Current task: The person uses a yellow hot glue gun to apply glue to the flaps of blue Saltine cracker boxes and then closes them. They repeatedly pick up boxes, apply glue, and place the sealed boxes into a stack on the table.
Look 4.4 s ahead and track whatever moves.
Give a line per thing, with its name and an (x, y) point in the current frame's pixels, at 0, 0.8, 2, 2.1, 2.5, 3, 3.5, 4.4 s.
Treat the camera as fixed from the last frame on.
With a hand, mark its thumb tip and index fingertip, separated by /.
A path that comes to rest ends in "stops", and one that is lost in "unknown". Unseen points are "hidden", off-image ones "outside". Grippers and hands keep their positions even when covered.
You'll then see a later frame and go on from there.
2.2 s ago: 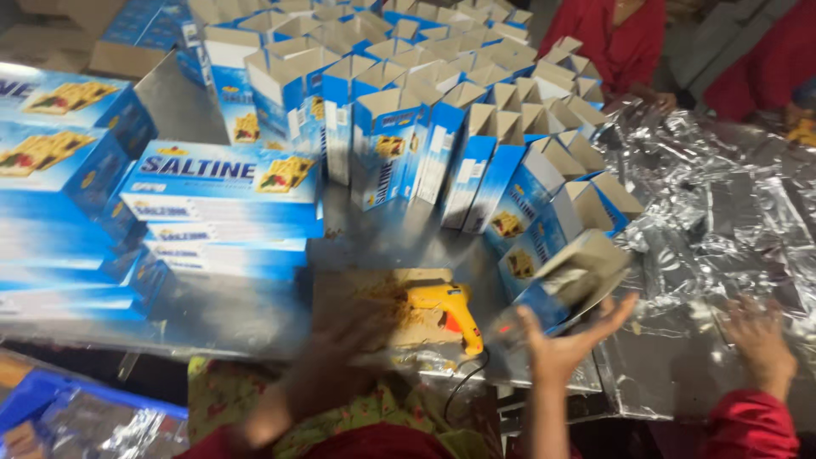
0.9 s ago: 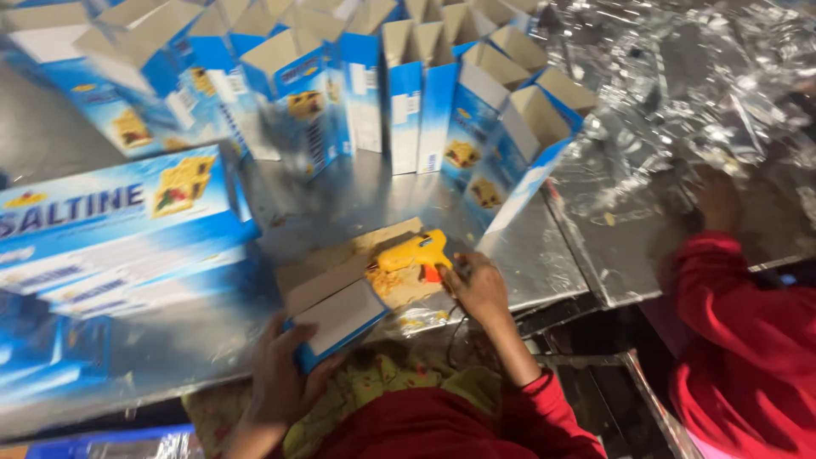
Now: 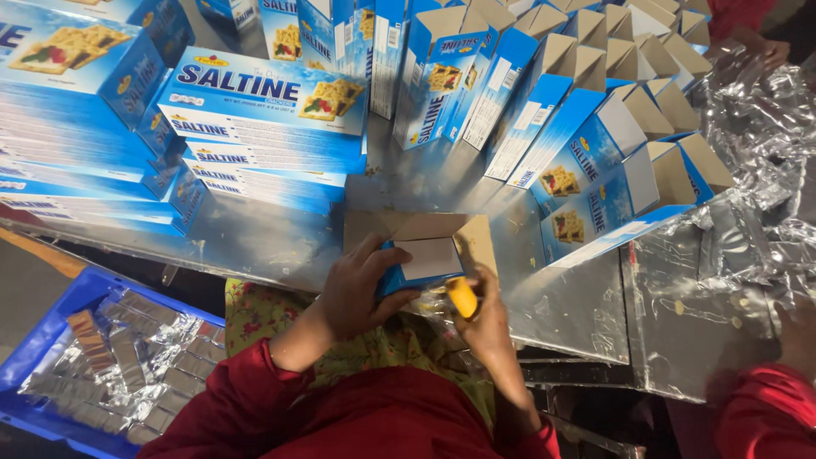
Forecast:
yellow hot glue gun: (462, 297) (494, 299) (486, 288) stops
blue Saltine cracker box: (421, 261) (417, 268) (410, 296) (415, 294) (386, 256) (266, 76) (249, 73) (249, 73)
blue Saltine cracker box: (609, 210) (609, 210) (609, 210) (609, 210) (609, 210) (611, 213) (442, 253) (435, 296)
left hand: (417, 296)/(405, 255) (420, 302)/(409, 262) (414, 327)/(395, 301) (413, 325)/(394, 281) (356, 270)/(334, 238) (334, 174)/(307, 115) (406, 312)/(386, 245) (419, 339)/(420, 300)
right hand: (459, 315)/(474, 273) (475, 327)/(480, 310) (436, 313)/(464, 278) (444, 309)/(464, 283) (569, 270)/(642, 271) (570, 233)/(662, 232) (462, 289)/(522, 245) (476, 288)/(486, 274)

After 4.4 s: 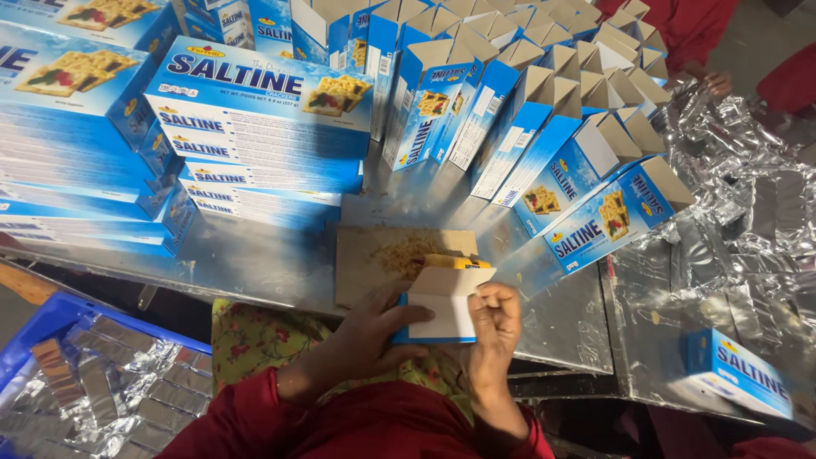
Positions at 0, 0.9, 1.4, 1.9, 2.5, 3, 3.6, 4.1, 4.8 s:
yellow hot glue gun: (459, 263) (478, 293) (522, 315) (517, 329) (506, 326) (501, 319) (488, 286) stops
blue Saltine cracker box: (436, 310) (427, 294) (423, 295) (424, 292) (428, 296) (425, 297) (427, 301) (432, 301) (267, 72)
left hand: (422, 352)/(423, 313) (421, 333)/(411, 295) (420, 333)/(409, 296) (422, 329)/(410, 292) (428, 339)/(417, 301) (427, 339)/(416, 299) (428, 331)/(405, 296) (418, 331)/(400, 275) (299, 157)/(262, 72)
right hand: (474, 302)/(483, 289) (465, 321)/(481, 294) (488, 346)/(495, 324) (484, 349)/(492, 327) (476, 347)/(486, 332) (471, 340)/(478, 330) (489, 307)/(505, 281) (472, 323)/(490, 310) (494, 313)/(507, 301)

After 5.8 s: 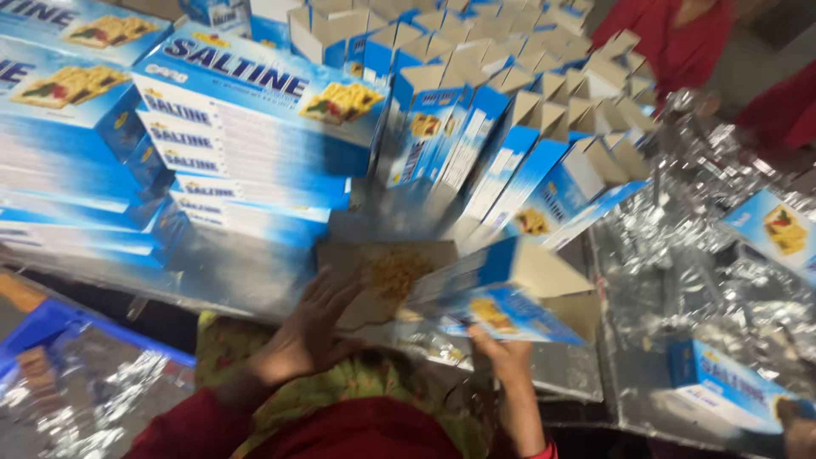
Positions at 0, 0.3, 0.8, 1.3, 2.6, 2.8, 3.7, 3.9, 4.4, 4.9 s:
yellow hot glue gun: (473, 296) (473, 296) (473, 296) (473, 296) (473, 296) (473, 296) (473, 296) (478, 293) (454, 310) (542, 350)
blue Saltine cracker box: (504, 296) (374, 309) (346, 346) (381, 344) (373, 302) (371, 324) (426, 335) (414, 339) (450, 311) (417, 301)
left hand: (360, 347)/(357, 287) (374, 349)/(342, 277) (373, 369)/(379, 332) (382, 361)/(394, 327) (388, 359)/(356, 286) (358, 341)/(340, 292) (398, 387)/(402, 342) (385, 384)/(381, 340) (402, 352)/(384, 306) (410, 339)/(392, 294)
right hand: (470, 331)/(488, 301) (389, 351)/(404, 301) (396, 373)/(421, 323) (428, 354)/(435, 319) (392, 369)/(429, 329) (407, 349)/(444, 308) (450, 340)/(451, 315) (481, 313)/(493, 303) (464, 338)/(481, 314) (506, 391)/(514, 360)

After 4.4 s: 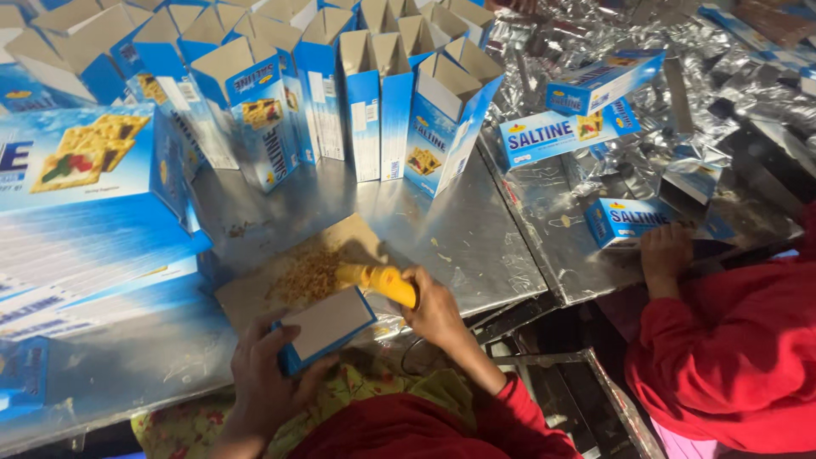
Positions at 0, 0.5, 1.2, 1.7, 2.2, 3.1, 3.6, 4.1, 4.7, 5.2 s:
yellow hot glue gun: (383, 283) (469, 286) (424, 304) (417, 294) (376, 280) (363, 272) stops
blue Saltine cracker box: (325, 328) (317, 320) (311, 321) (302, 321) (296, 349) outside outside outside outside (91, 361)
left hand: (335, 360)/(291, 328) (334, 346)/(294, 313) (343, 354)/(306, 321) (331, 356)/(291, 322) (318, 371)/(281, 357) outside outside outside (41, 450)/outside (179, 379)/(157, 358)
right hand: (405, 303)/(410, 274) (452, 338)/(450, 306) (400, 334)/(408, 324) (396, 326)/(404, 317) (387, 286)/(394, 266) (385, 263)/(390, 251) (368, 292)/(367, 290) (376, 301)/(372, 298) (383, 320)/(377, 315) (351, 341)/(341, 336)

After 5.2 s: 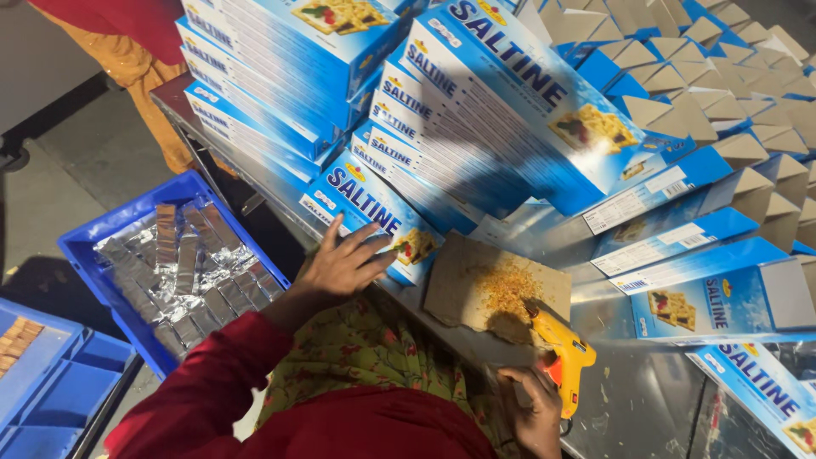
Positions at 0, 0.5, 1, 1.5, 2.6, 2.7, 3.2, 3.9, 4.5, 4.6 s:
yellow hot glue gun: (564, 351) (564, 351) (564, 351) (564, 351) (564, 351) (564, 351) (564, 351) (571, 349) (637, 441) (621, 433)
blue Saltine cracker box: (372, 217) (377, 208) (374, 225) (388, 214) (415, 213) stops
blue Saltine cracker box: (637, 166) (637, 166) (637, 166) (637, 166) (533, 352) (511, 328) (525, 363) (578, 349) (562, 341) (560, 343)
left hand: (387, 275)/(395, 251) (411, 255)/(414, 235) (391, 276)/(398, 238) (401, 261)/(413, 226) (475, 353)/(487, 286) (462, 341)/(466, 274) (481, 355)/(494, 321) (526, 379)/(535, 338) (538, 369)/(542, 327) (540, 374)/(543, 332)
right hand: (502, 380)/(503, 370) (471, 363)/(470, 358) (477, 371)/(477, 365) (543, 294)/(543, 287) (621, 357)/(644, 326) (599, 395)/(647, 339) (528, 367)/(543, 357) (554, 369)/(573, 361) (588, 445)/(605, 426) (570, 442)/(586, 424)

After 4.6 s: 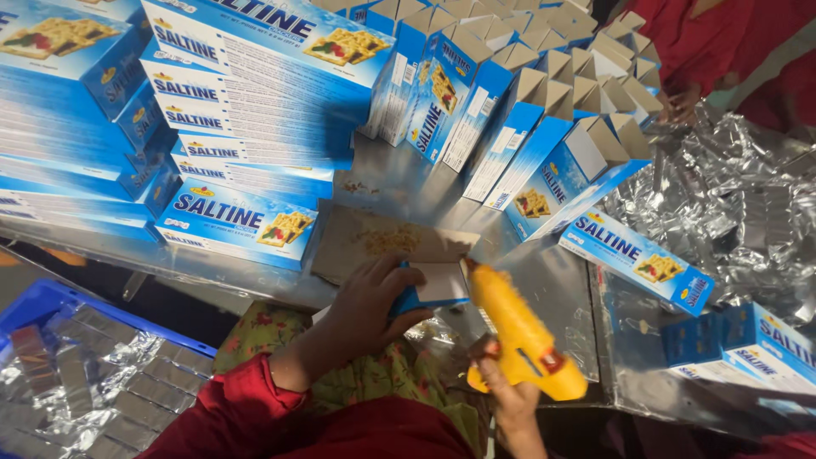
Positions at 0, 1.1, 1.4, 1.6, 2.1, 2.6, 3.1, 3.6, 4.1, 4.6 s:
yellow hot glue gun: (523, 334) (486, 270) stops
blue Saltine cracker box: (427, 283) (421, 296) (426, 295) (429, 310) (247, 202) (261, 210) stops
clear bag of brown glue sticks: hidden hidden hidden hidden hidden (488, 362) (477, 379) (473, 377) (517, 408) (507, 410)
left hand: (429, 317)/(418, 280) (426, 321)/(409, 292) (427, 338)/(418, 317) (422, 341)/(414, 287) (279, 252)/(274, 210) (311, 288)/(307, 267) (307, 316)/(304, 299) (301, 337)/(301, 324) (377, 353)/(389, 344) (419, 382)/(432, 361)
right hand: (486, 361)/(493, 340) (486, 287)/(501, 279) (445, 319)/(465, 291) (454, 324)/(475, 308) (478, 321)/(487, 311) (507, 367)/(502, 357) (473, 397)/(496, 383) (476, 407)/(475, 388) (558, 441)/(544, 403) (551, 429)/(528, 414)

